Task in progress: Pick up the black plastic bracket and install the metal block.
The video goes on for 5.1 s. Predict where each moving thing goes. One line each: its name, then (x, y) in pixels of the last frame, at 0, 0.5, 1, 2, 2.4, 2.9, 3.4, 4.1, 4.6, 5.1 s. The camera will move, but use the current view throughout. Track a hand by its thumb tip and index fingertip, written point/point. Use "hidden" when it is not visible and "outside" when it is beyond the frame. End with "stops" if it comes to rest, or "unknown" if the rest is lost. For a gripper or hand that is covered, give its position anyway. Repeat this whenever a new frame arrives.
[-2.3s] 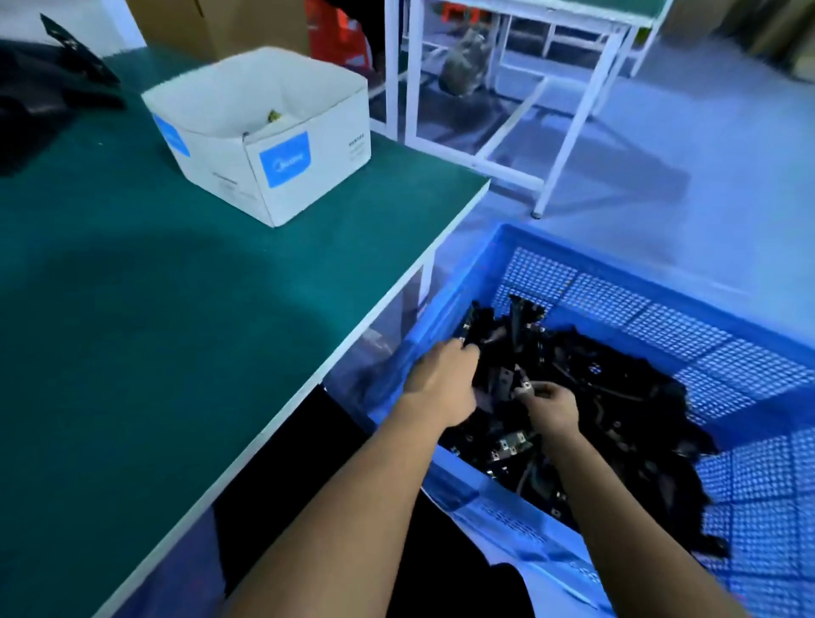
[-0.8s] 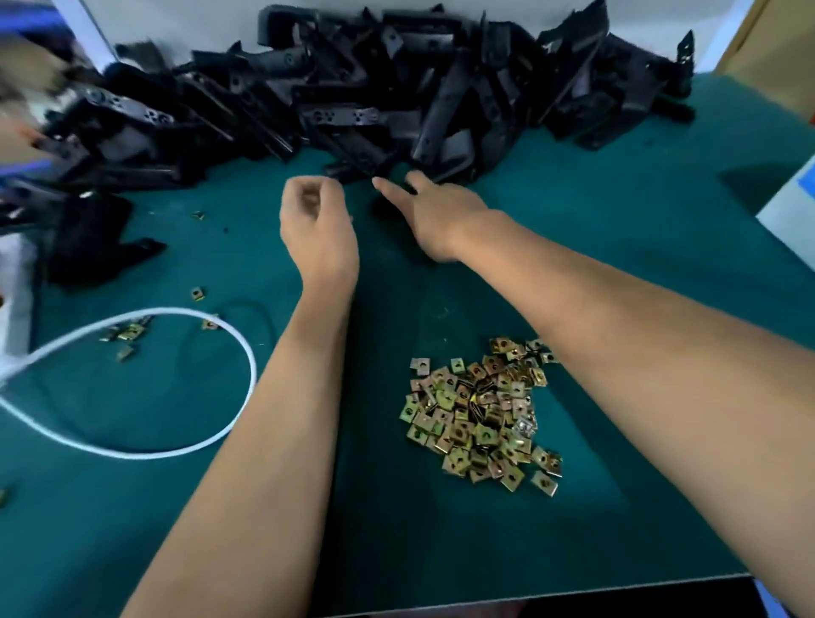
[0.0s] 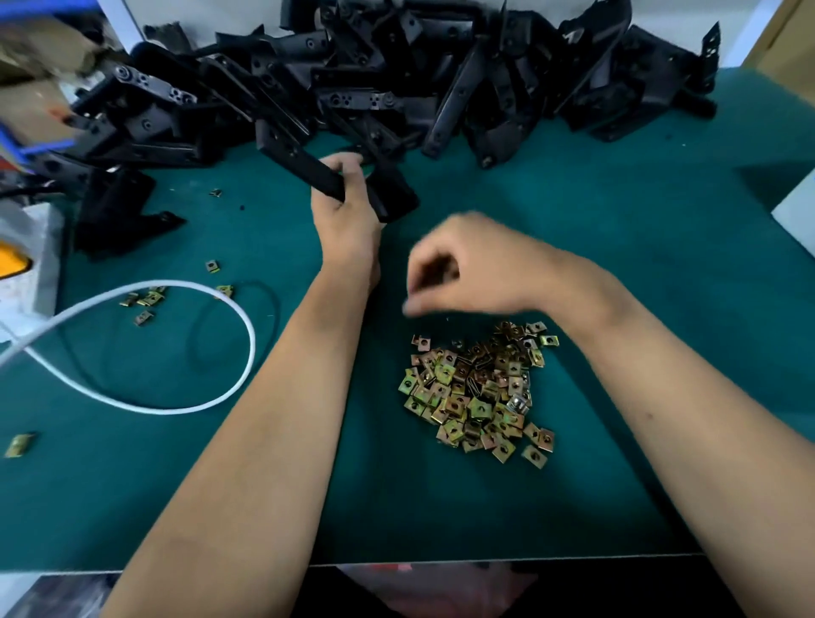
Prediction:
black plastic bracket: (346, 186) (376, 189) (385, 195) (410, 191) (413, 192) (409, 188) (407, 186) (412, 185) stops
brass metal clip: hidden (472, 256) (476, 254) (480, 242) (481, 239) (484, 229) (499, 214) (486, 209) stops
left hand: (351, 168)/(363, 171) (371, 154)/(391, 150) (444, 197)/(389, 147) (482, 225)/(453, 193) (481, 232)/(464, 214) (476, 228)/(468, 219) (478, 207)/(471, 208) (464, 203)/(466, 198) (465, 205)/(461, 198) (470, 207)/(467, 200)
right hand: (403, 310)/(414, 296) (472, 250)/(468, 250) (487, 257)/(465, 251) (481, 231)/(494, 214) (483, 233)/(481, 230) (490, 223)/(487, 226) (506, 213)/(503, 212) (496, 213)/(494, 206) (498, 211)/(497, 203) (494, 218)/(501, 204)

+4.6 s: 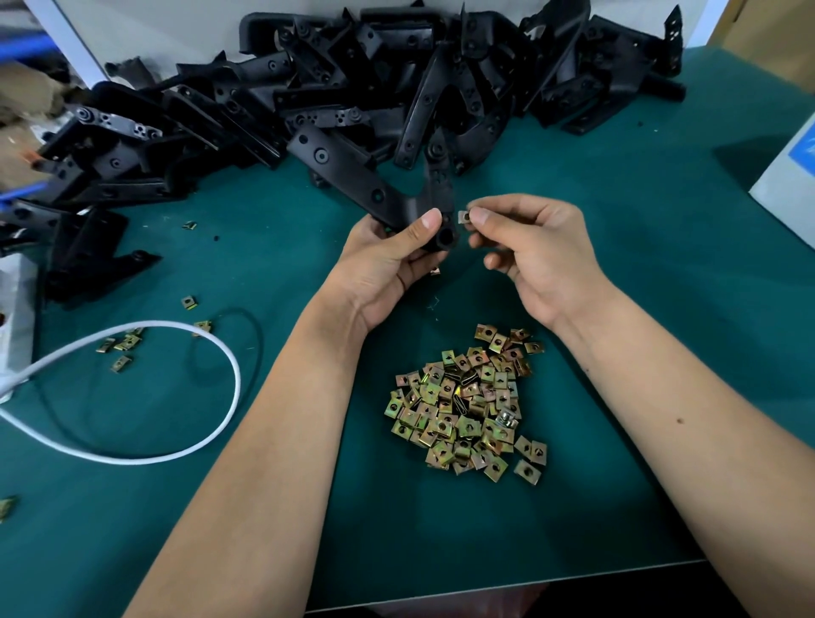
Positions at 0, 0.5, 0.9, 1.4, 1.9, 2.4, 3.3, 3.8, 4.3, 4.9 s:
black plastic bracket: (382, 200) (386, 201) (399, 202) (330, 191) (348, 194) (339, 193) (383, 204) (393, 208) (400, 210) (408, 213)
brass metal clip: (463, 218) (462, 224) (463, 228) (393, 193) (411, 215) (396, 212) (428, 244) (437, 249) (439, 251) (451, 258)
brass metal clip: (436, 270) hidden hidden hidden (446, 254) (436, 277) (464, 215) stops
left hand: (437, 218)/(434, 210) (442, 220)/(439, 211) (455, 227)/(454, 213) (382, 188)/(382, 180) (402, 210)/(409, 196) (391, 208)/(375, 183) (426, 207)/(420, 204) (439, 212)/(436, 211) (446, 214)/(438, 216) (456, 222)/(443, 219)
right hand: (472, 220)/(470, 212) (468, 227)/(474, 213) (467, 235)/(481, 215) (434, 276)/(432, 254) (451, 241)/(446, 252) (459, 243)/(452, 245) (469, 219)/(471, 212) (465, 219)/(471, 212) stops

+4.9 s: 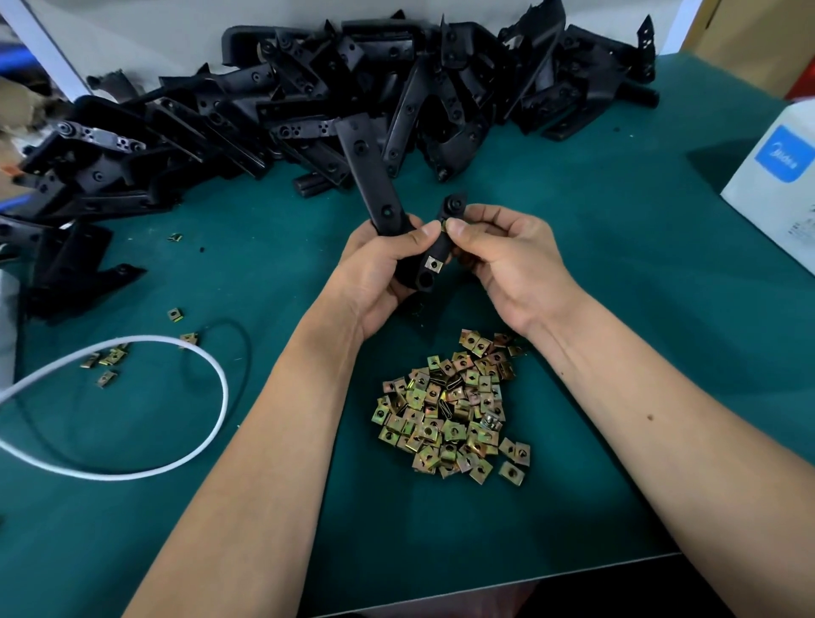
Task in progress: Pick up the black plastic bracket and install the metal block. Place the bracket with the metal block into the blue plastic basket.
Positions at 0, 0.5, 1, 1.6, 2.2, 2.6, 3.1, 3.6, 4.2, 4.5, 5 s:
black plastic bracket: (391, 222) (527, 189) outside outside hidden hidden hidden hidden hidden hidden hidden
black plastic bracket: hidden hidden hidden hidden hidden hidden hidden (436, 175) (473, 170) (485, 83) (325, 206)
left hand: (438, 230)/(426, 227) (567, 222)/(550, 182) outside outside (778, 217)/(796, 184) (347, 221)/(341, 213) (300, 230)/(296, 226) (316, 230)/(311, 224) (367, 223)/(364, 218) (383, 218)/(383, 218) (285, 172)/(330, 177)
right hand: (447, 231)/(459, 218) (568, 190)/(593, 189) outside outside (746, 247)/(756, 233) (399, 246)/(377, 201) (328, 209)/(287, 188) (415, 238)/(411, 231) (507, 185)/(524, 143) (547, 118)/(543, 116) (385, 257)/(399, 279)

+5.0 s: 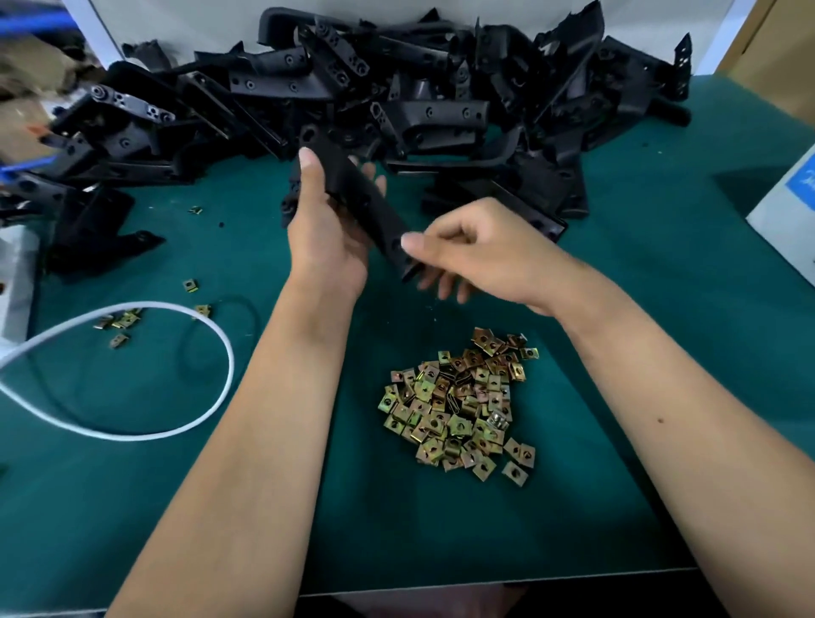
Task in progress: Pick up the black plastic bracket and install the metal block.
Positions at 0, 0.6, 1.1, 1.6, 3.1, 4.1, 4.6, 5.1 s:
black plastic bracket: (350, 191) (328, 175) (383, 262) (385, 263) (380, 266) (379, 260) (399, 261) (399, 261)
brass metal clip: hidden (415, 350) (450, 244) (438, 246) (418, 266) (406, 259) (429, 275) (430, 277)
brass metal clip: hidden (402, 345) (433, 298) (433, 298) (433, 298) (433, 271) (437, 239) (438, 243)
left hand: (313, 155)/(357, 164) (305, 135)/(264, 148) (390, 181)/(395, 208) (387, 181)/(387, 204) (395, 175)/(387, 200) (350, 175)/(380, 195) (394, 176)/(418, 199) (399, 181)/(417, 199)
right hand: (405, 247)/(417, 271) (412, 345)/(411, 338) (457, 242)/(439, 238) (444, 246)/(433, 234) (420, 251)/(420, 271) (430, 273)/(434, 260) (441, 236)/(441, 234) (439, 242)/(442, 241)

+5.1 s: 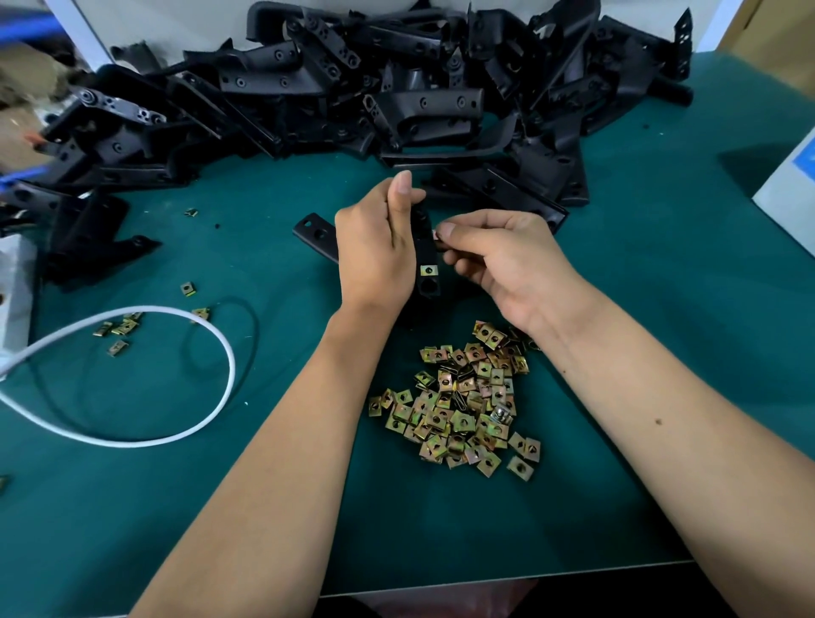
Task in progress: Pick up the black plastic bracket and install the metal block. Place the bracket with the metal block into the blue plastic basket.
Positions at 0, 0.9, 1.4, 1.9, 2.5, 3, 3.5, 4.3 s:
black plastic bracket: (397, 255) (410, 256) (418, 251) (437, 255) outside outside hidden hidden
brass metal clip: (429, 270) (445, 275) (436, 265) (469, 272) (803, 563) outside hidden hidden
brass metal clip: (436, 236) (434, 231) (433, 228) (466, 232) (801, 527) outside hidden hidden
left hand: (394, 173)/(414, 191) (421, 171)/(429, 195) (385, 165)/(427, 191) (444, 162)/(447, 188) outside outside outside (456, 188)/(469, 192)
right hand: (437, 235)/(440, 233) (437, 242)/(444, 215) (439, 221)/(442, 221) (480, 217)/(469, 241) outside outside outside (502, 228)/(528, 201)

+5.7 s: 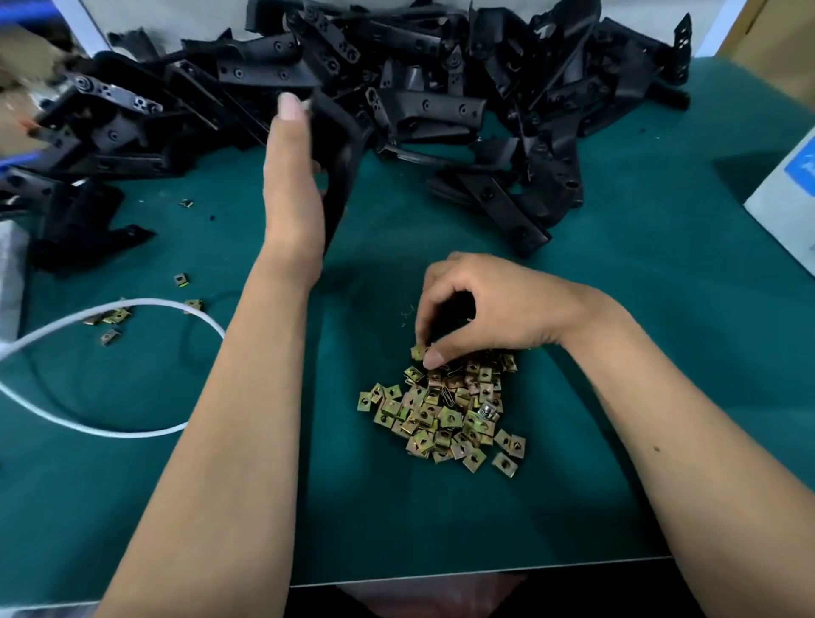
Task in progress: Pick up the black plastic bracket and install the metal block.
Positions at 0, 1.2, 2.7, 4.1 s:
black plastic bracket: (336, 153) (427, 235) (428, 236) (407, 233)
brass metal clip: (419, 353) (471, 223) (468, 228) (434, 208)
brass metal clip: hidden (475, 274) (475, 274) (477, 253)
left hand: (292, 104)/(328, 129) (471, 257)/(433, 194) (474, 257)/(432, 184) (392, 184)/(367, 162)
right hand: (421, 363)/(419, 341) (479, 216)/(473, 216) (477, 216)/(468, 217) (473, 250)/(478, 248)

